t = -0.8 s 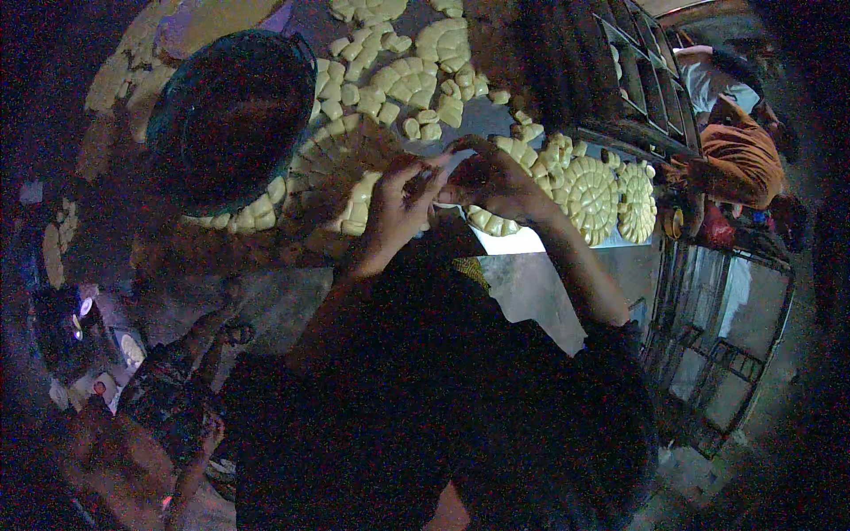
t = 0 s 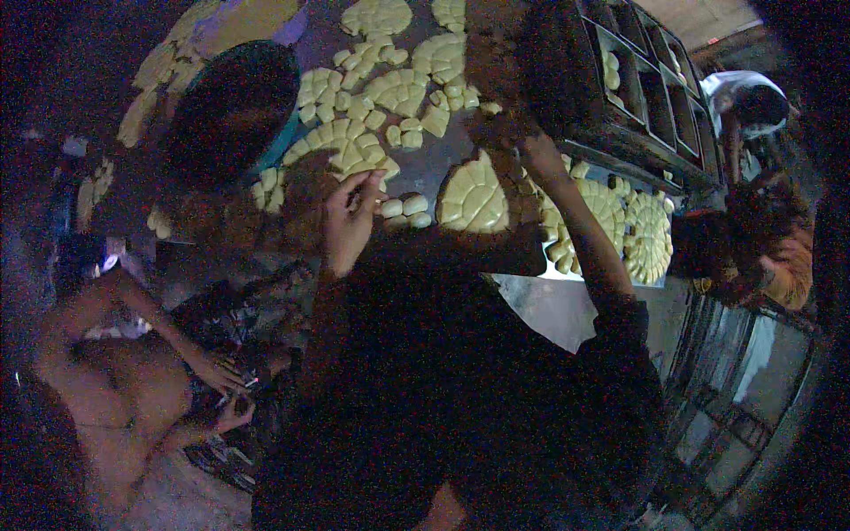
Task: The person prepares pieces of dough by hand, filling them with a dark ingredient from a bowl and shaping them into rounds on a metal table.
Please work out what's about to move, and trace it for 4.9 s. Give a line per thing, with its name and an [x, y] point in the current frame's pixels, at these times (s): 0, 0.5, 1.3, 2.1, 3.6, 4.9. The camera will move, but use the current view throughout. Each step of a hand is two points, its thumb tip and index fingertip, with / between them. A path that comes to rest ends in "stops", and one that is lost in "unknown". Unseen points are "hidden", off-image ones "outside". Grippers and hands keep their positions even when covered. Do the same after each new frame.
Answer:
small pale dough piece: hidden [479, 132] [234, 63] [258, 76] [458, 180] [418, 204]
left hand: [376, 180]/[381, 174] [467, 149]/[460, 129] [220, 108]/[208, 109] [224, 97]/[258, 88] [477, 193]/[480, 151] [348, 169]/[352, 160]
right hand: [517, 141]/[508, 130] [484, 151]/[476, 124] [230, 59]/[221, 36] [208, 66]/[213, 55] [498, 201]/[492, 189] [455, 167]/[450, 148]

